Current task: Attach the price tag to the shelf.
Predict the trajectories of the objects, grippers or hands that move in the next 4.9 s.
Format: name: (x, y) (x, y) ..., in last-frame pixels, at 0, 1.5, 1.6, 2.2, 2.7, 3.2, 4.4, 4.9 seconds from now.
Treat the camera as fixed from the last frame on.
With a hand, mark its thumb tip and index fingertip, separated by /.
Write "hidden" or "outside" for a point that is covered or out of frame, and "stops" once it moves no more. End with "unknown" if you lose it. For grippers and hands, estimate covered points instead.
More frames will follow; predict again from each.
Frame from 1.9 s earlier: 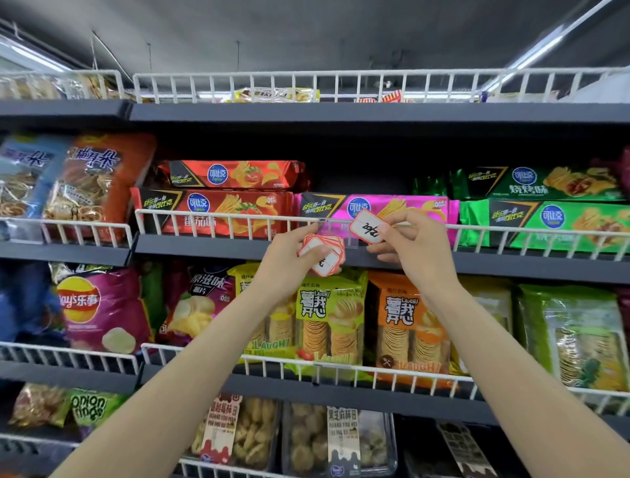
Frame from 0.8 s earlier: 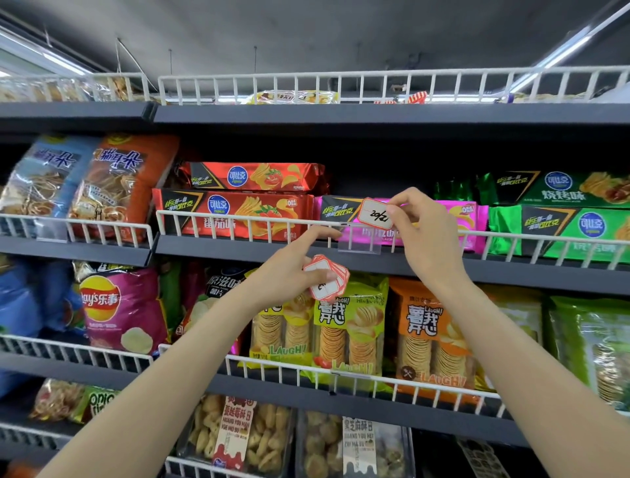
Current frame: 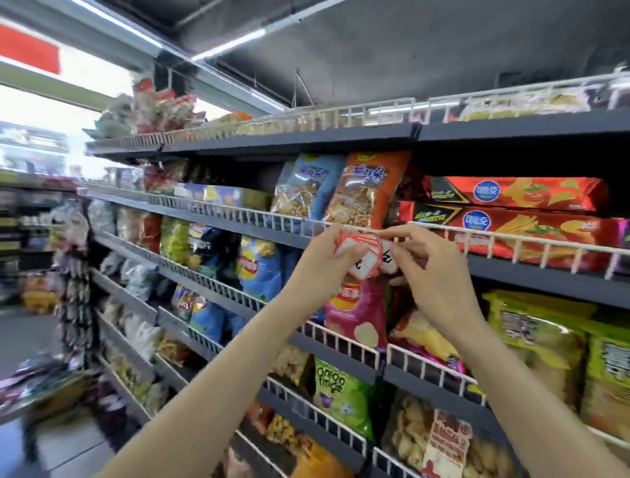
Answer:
stack of red-edged price tags: (359, 254) (78, 198) (82, 196) (111, 197) (113, 200) (105, 206) (108, 205) (110, 204)
price tag marked 20: (388, 256) (78, 195) (84, 193) (111, 191) (111, 189) (111, 186) (116, 194) (116, 194)
left hand: (364, 244)/(363, 246) (79, 194)/(80, 194) (82, 192)/(83, 190) (109, 194)/(114, 192) (112, 197)/(117, 192) (105, 203)/(113, 193) stops
right hand: (390, 241)/(374, 236) (77, 190)/(79, 192) (86, 190)/(86, 190) (114, 189)/(116, 186) (113, 188)/(114, 185) (113, 184)/(115, 184) (122, 197)/(118, 189) (120, 191)/(121, 190)

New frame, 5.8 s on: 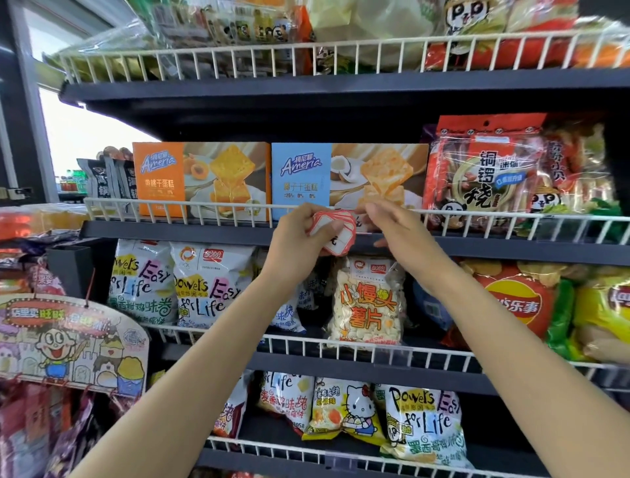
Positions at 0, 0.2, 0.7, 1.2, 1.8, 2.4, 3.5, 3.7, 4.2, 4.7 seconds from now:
stack of red-edged price tags: (335, 231) (364, 238) (493, 234) (559, 242) (560, 252) (567, 268) (545, 265) (544, 264) (532, 239) outside
price tag marked 12: hidden hidden hidden outside (627, 211) (619, 209) (585, 230) (584, 230) (580, 229) (625, 230)
left hand: (339, 220)/(335, 216) (371, 226)/(359, 217) (501, 223)/(492, 219) (569, 229)/(553, 223) (577, 240)/(545, 223) (586, 258)/(545, 222) (561, 256)/(553, 227) (562, 257)/(554, 227) (541, 228)/(532, 220) outside/(623, 227)
right hand: (363, 208)/(348, 213) (384, 222)/(374, 222) (510, 218)/(513, 225) outside (628, 208)/(619, 205) (621, 199)/(608, 200) (600, 222)/(578, 211) (596, 215)/(575, 214) (591, 229)/(576, 220) outside

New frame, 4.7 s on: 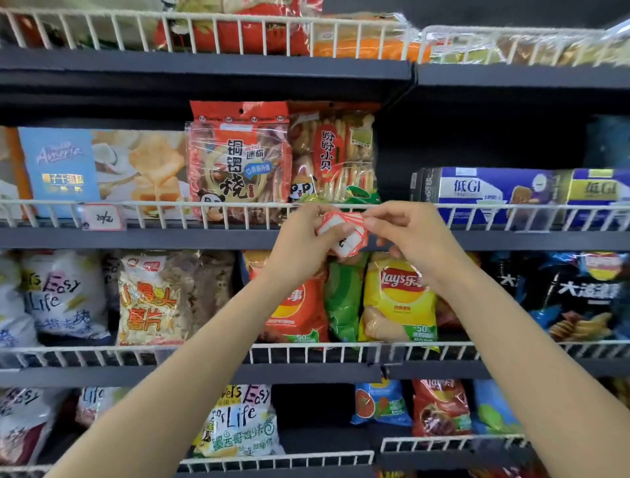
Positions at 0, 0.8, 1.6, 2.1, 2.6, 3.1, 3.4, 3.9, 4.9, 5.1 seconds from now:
stack of red-edged price tags: (345, 235) (525, 237) (525, 245) (521, 258) (524, 259) (523, 256) (515, 253) (537, 230) outside outside
price tag marked 12: (331, 219) (379, 219) (379, 219) (379, 219) (379, 219) (379, 219) (379, 219) (379, 219) hidden hidden
price tag marked 20: hidden (577, 216) (575, 194) (544, 212) (548, 220) (542, 221) (538, 220) (549, 218) stops
left hand: (350, 222)/(342, 215) (547, 229)/(515, 227) (542, 237)/(516, 207) (533, 249)/(529, 216) (536, 248)/(531, 214) (536, 246)/(526, 211) (533, 242)/(515, 205) (549, 218)/(532, 206) outside outside
right hand: (365, 217)/(358, 215) (585, 200)/(586, 207) (591, 184)/(586, 185) (553, 197)/(545, 198) (564, 205)/(553, 201) (558, 207)/(546, 198) (554, 220)/(547, 207) (578, 210)/(554, 195) outside outside

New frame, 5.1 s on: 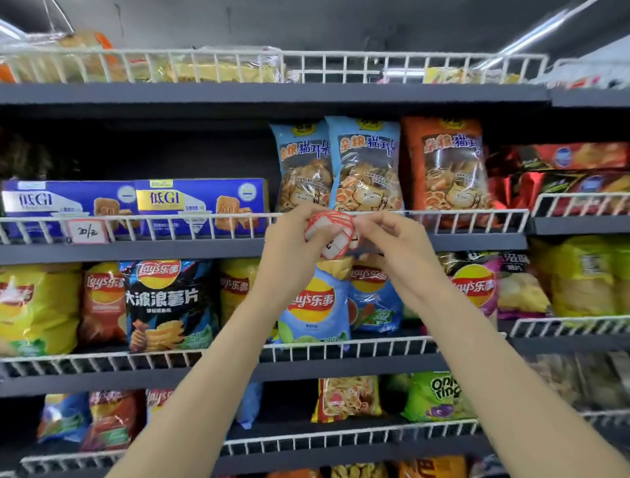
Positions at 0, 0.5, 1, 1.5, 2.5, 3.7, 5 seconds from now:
stack of red-edged price tags: (332, 234) (417, 250) (420, 250) (421, 252) (403, 260) (408, 254) outside
price tag marked 15: hidden hidden (465, 224) (446, 208) (420, 225) (422, 226) (461, 224)
left hand: (339, 221)/(343, 217) (419, 237)/(423, 236) (428, 236)/(399, 216) (428, 237)/(402, 210) (410, 247)/(404, 218) (416, 240)/(401, 208) outside
right hand: (354, 217)/(347, 225) (437, 239)/(434, 241) (477, 222)/(476, 220) (458, 199)/(452, 201) (440, 227)/(429, 211) (442, 224)/(427, 208) outside

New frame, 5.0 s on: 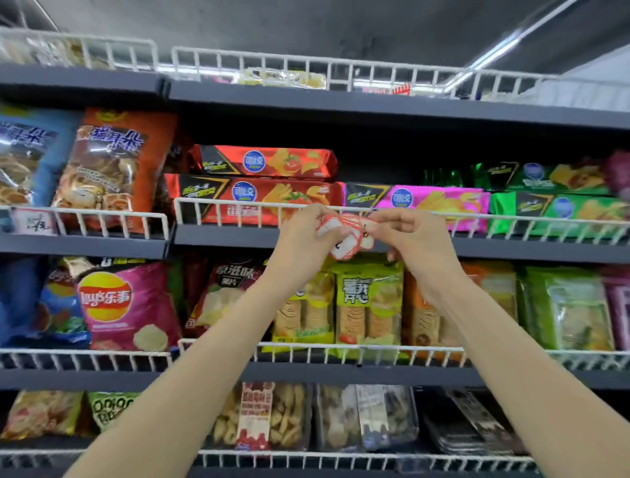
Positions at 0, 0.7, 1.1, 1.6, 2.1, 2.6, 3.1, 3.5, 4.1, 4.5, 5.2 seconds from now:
stack of red-edged price tags: (343, 237) (381, 250) (367, 258) (365, 256) (364, 253) (365, 252) (369, 248) (375, 277) (372, 350) (357, 377) (354, 392)
price tag marked 12: hidden (408, 209) (392, 213) (390, 224) stops
left hand: (348, 225)/(337, 223) (391, 240)/(371, 211) (375, 248)/(373, 215) (374, 246)/(373, 213) (375, 243)/(372, 212) (375, 241)/(373, 211) (378, 240)/(372, 213) (383, 267)/(376, 262) (379, 341)/(367, 330) (363, 366)/(351, 351) (361, 383)/(357, 353)
right hand: (366, 222)/(366, 221) (425, 203)/(419, 202) (408, 202)/(402, 204) (405, 215)/(402, 209) (402, 226)/(404, 214) (398, 219)/(402, 214) (402, 228)/(402, 218) (390, 269)/(380, 272) (393, 337)/(396, 346) (401, 343)/(399, 343) (392, 343)/(388, 343)

